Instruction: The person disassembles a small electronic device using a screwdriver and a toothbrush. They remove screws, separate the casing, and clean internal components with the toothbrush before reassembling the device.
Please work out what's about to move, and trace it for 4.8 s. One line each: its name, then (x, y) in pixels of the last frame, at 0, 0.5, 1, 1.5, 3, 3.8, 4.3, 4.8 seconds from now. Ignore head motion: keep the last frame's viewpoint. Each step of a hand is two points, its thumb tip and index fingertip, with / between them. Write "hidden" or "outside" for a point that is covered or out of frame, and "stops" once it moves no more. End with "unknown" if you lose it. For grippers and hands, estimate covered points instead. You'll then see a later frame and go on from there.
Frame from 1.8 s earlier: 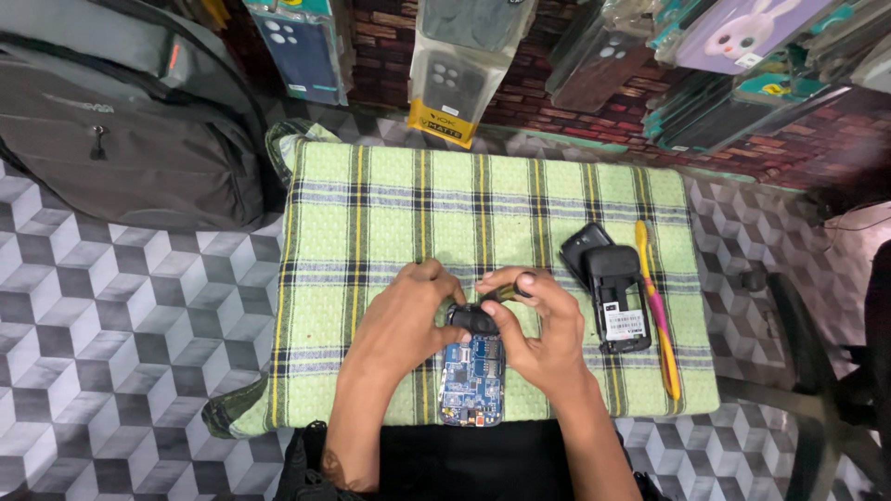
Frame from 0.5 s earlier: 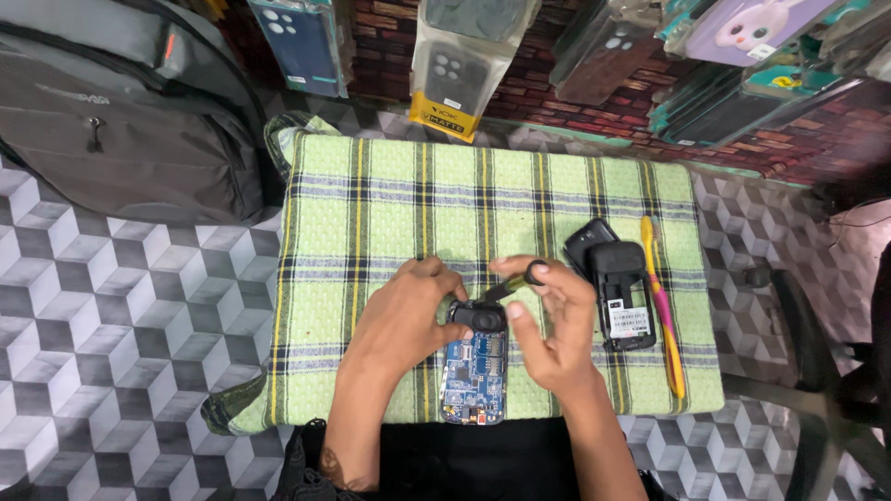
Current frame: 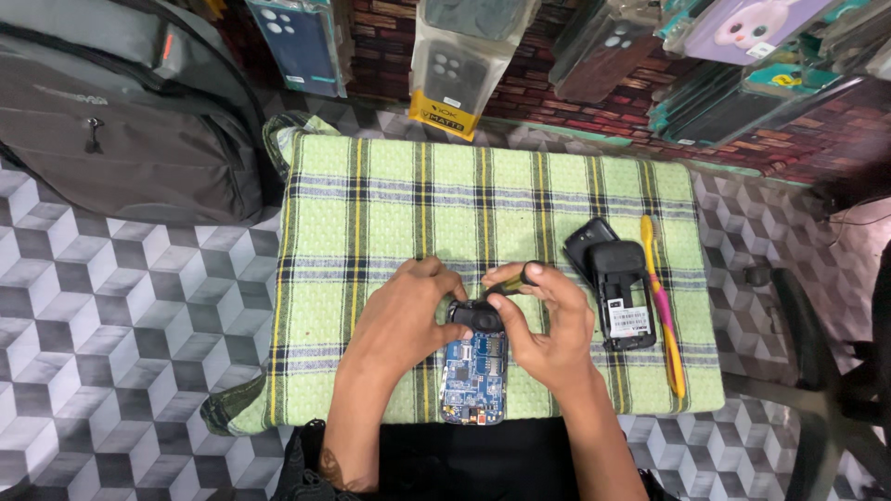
black and green screwdriver: (510, 285) (568, 277) (663, 291) (655, 281) (548, 320) stops
blue phone circuit board: (475, 366) (477, 365) (492, 392) (482, 367) (492, 358) stops
left hand: (464, 340)/(457, 303) (482, 321)/(471, 290) (543, 293)/(557, 286) (498, 329)/(455, 281) (491, 327)/(486, 311) stops
right hand: (492, 296)/(528, 261) (544, 287)/(611, 261) (634, 284)/(739, 297) (631, 277)/(727, 287) (522, 321)/(592, 331) (517, 343)/(589, 330) (526, 314)/(592, 308) (519, 322)/(595, 329)

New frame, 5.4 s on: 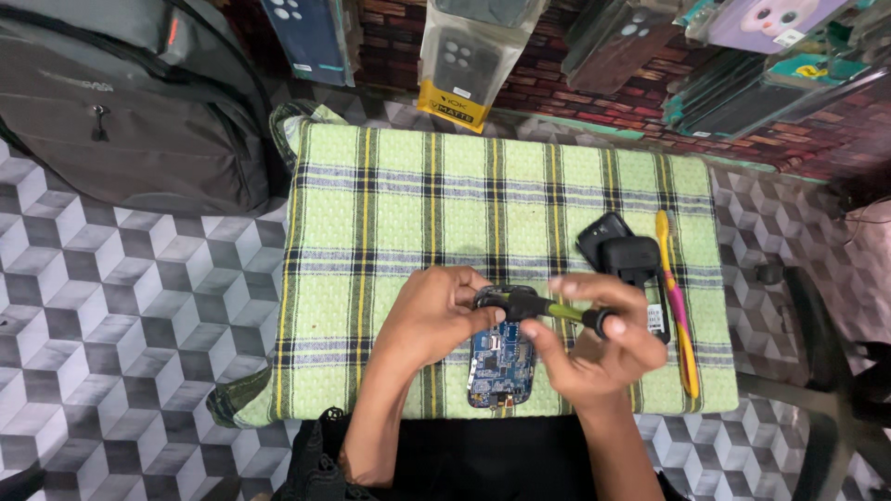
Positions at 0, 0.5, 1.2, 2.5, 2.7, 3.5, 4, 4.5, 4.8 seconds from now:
black and green screwdriver: (557, 310) (563, 304) (562, 307) (550, 312) (542, 328) (544, 317) (544, 319) (560, 312) (553, 310)
left hand: (498, 321)/(494, 304) (497, 322)/(492, 304) (498, 321)/(491, 305) (497, 321)/(487, 305) (496, 321)/(485, 304) (494, 320)/(484, 304) (496, 319)/(484, 305) (492, 312)/(481, 290) (494, 314)/(491, 296)
right hand: (525, 328)/(606, 326) (544, 310)/(622, 302) (545, 315)/(612, 312) (530, 319)/(585, 317) (512, 330)/(589, 340) (524, 323)/(588, 329) (515, 319)/(586, 330) (531, 315)/(609, 325) (524, 313)/(597, 322)

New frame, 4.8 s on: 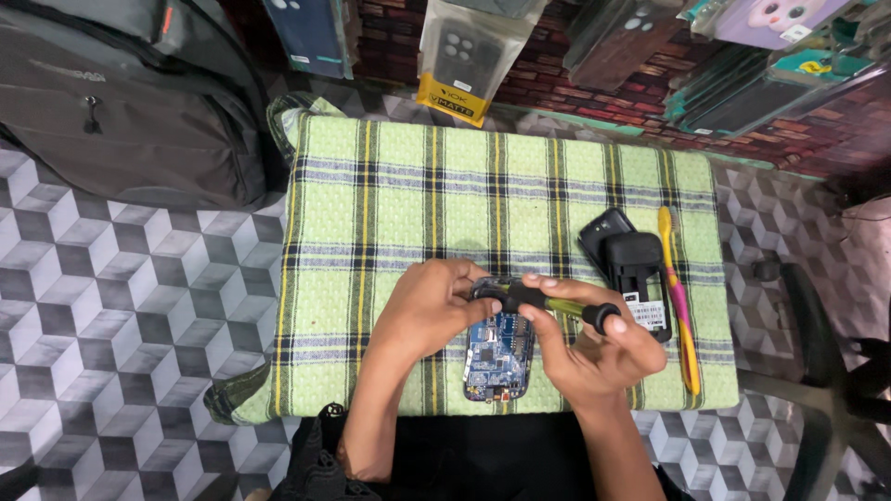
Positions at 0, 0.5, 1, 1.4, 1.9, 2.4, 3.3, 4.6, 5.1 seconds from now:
black and green screwdriver: (555, 303) (549, 306) (546, 306) (544, 309) (547, 306) (551, 305) (681, 296) (671, 295) (576, 249)
blue phone circuit board: (498, 345) (499, 348) (498, 349) (498, 350) (500, 357) (501, 357) (520, 375) (498, 328) (498, 325)
left hand: (495, 308)/(491, 290) (496, 316)/(489, 298) (499, 314)/(491, 298) (497, 315)/(486, 300) (498, 324)/(489, 308) (499, 323)/(490, 307) (576, 298)/(575, 270) (500, 274)/(487, 245) (489, 300)/(491, 263)
right hand: (526, 306)/(601, 316) (523, 307)/(598, 316) (519, 310)/(594, 314) (525, 312)/(588, 314) (532, 321)/(593, 316) (534, 313)/(591, 313) (673, 294)/(762, 301) (654, 289)/(730, 300) (556, 246)/(585, 240)

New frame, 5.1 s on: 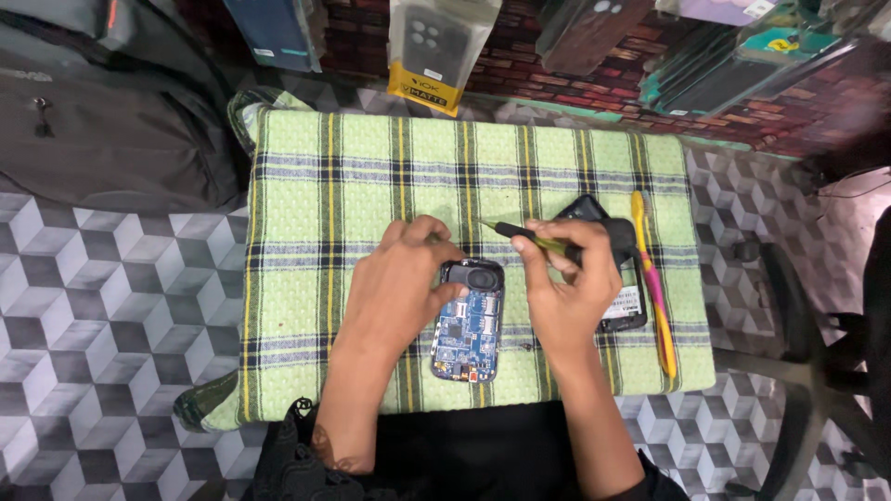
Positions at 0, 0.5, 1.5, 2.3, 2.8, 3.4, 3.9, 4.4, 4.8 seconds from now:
black and green screwdriver: (540, 241) (540, 240) (515, 253) (493, 257) (501, 261) (490, 240) (478, 234) stops
blue phone circuit board: (468, 321) (481, 318) (487, 318) (466, 288) (463, 286) (466, 281) (465, 283) (466, 282) (475, 286)
left hand: (458, 297)/(458, 259) (476, 284)/(467, 253) (478, 394)/(486, 255) (480, 309)/(468, 229) (474, 311)/(462, 220) (476, 305)/(456, 219) (473, 311)/(455, 219) (480, 335)/(418, 216) (452, 284)/(450, 230)
right hand: (522, 239)/(549, 231) (535, 233)/(560, 232) (528, 243)/(544, 260) (507, 281)/(517, 270) (513, 278)/(526, 260) (514, 271)/(499, 253) (499, 306)/(490, 272) (507, 285)/(495, 274) (519, 285)/(509, 276)

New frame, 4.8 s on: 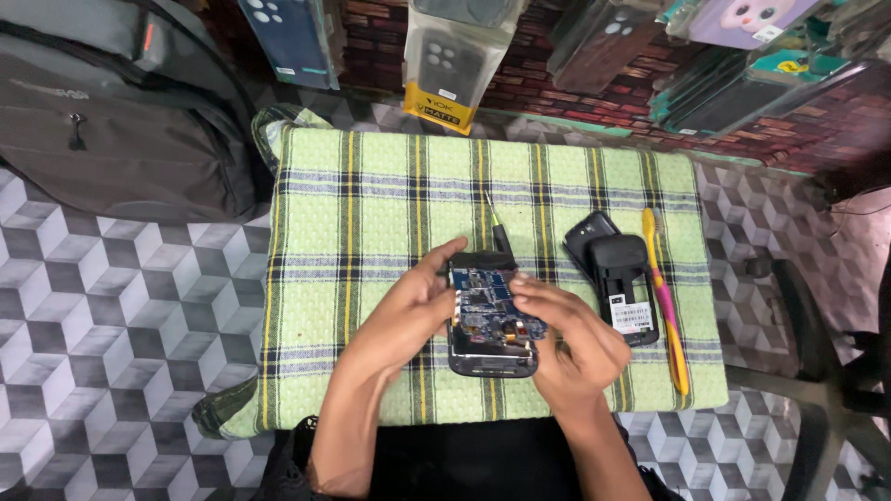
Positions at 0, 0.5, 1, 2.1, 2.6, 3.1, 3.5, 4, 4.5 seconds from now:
blue phone circuit board: (489, 301) (479, 288) (525, 289) (559, 292) (564, 291) (560, 294) (556, 295) (543, 286) (539, 284)
phone front casing with screen: (490, 356) (448, 290) (511, 285) (539, 297) (545, 296) (541, 299) (540, 292) (518, 291) (513, 278)
left hand: (466, 298)/(463, 244) (446, 280)/(455, 224) (508, 308)/(504, 249) (529, 323)/(527, 266) (531, 330)/(534, 273) (525, 326)/(524, 268) (537, 319)/(522, 269) (530, 319)/(557, 293) (518, 306)/(532, 279)
right hand: (533, 300)/(524, 292) (526, 311)/(513, 310) (505, 305)/(547, 236) (537, 324)/(576, 249) (546, 326)/(578, 249) (542, 326)/(575, 252) (539, 330)/(572, 252) (534, 320)/(550, 243) (546, 305)/(543, 241)

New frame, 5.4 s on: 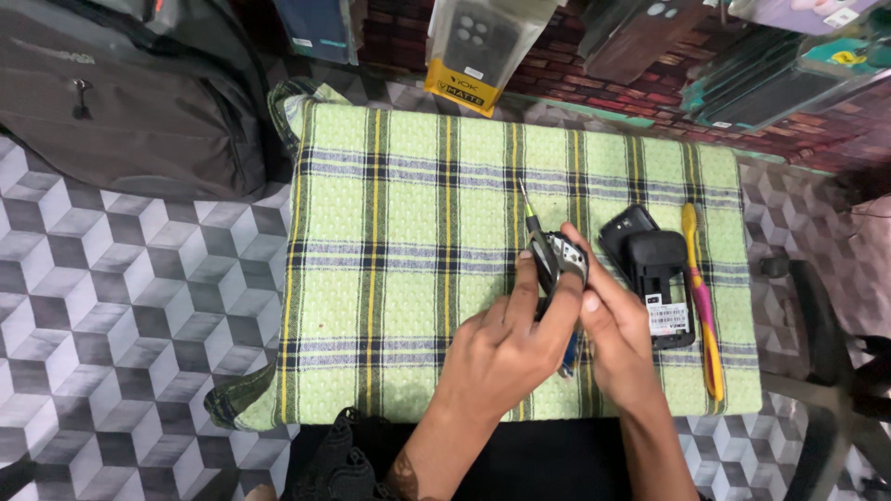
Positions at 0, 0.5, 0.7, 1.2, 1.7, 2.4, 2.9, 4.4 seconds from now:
blue phone circuit board: (569, 278) (565, 292) (565, 294) (563, 302) (562, 302) (572, 275) (576, 273) (599, 287)
phone front casing with screen: (544, 269) (543, 261) (540, 258) (526, 257) (528, 255) (504, 281) (505, 279) (523, 271)
silver button strip: hidden hidden hidden hidden hidden (563, 282) (549, 316) (549, 316)
left hand: (563, 290)/(563, 270) (553, 289)/(545, 266) (551, 282)/(543, 261) (546, 283)/(541, 256) (545, 280)/(543, 255) (478, 254)/(491, 244) (486, 257)/(498, 247) (504, 265)/(515, 269)
right hand: (584, 292)/(570, 239) (566, 313)/(584, 236) (569, 307)/(577, 236) (570, 306)/(568, 234) (570, 302)/(563, 236) (605, 268)/(598, 215) (608, 270)/(606, 218) (613, 277)/(629, 247)

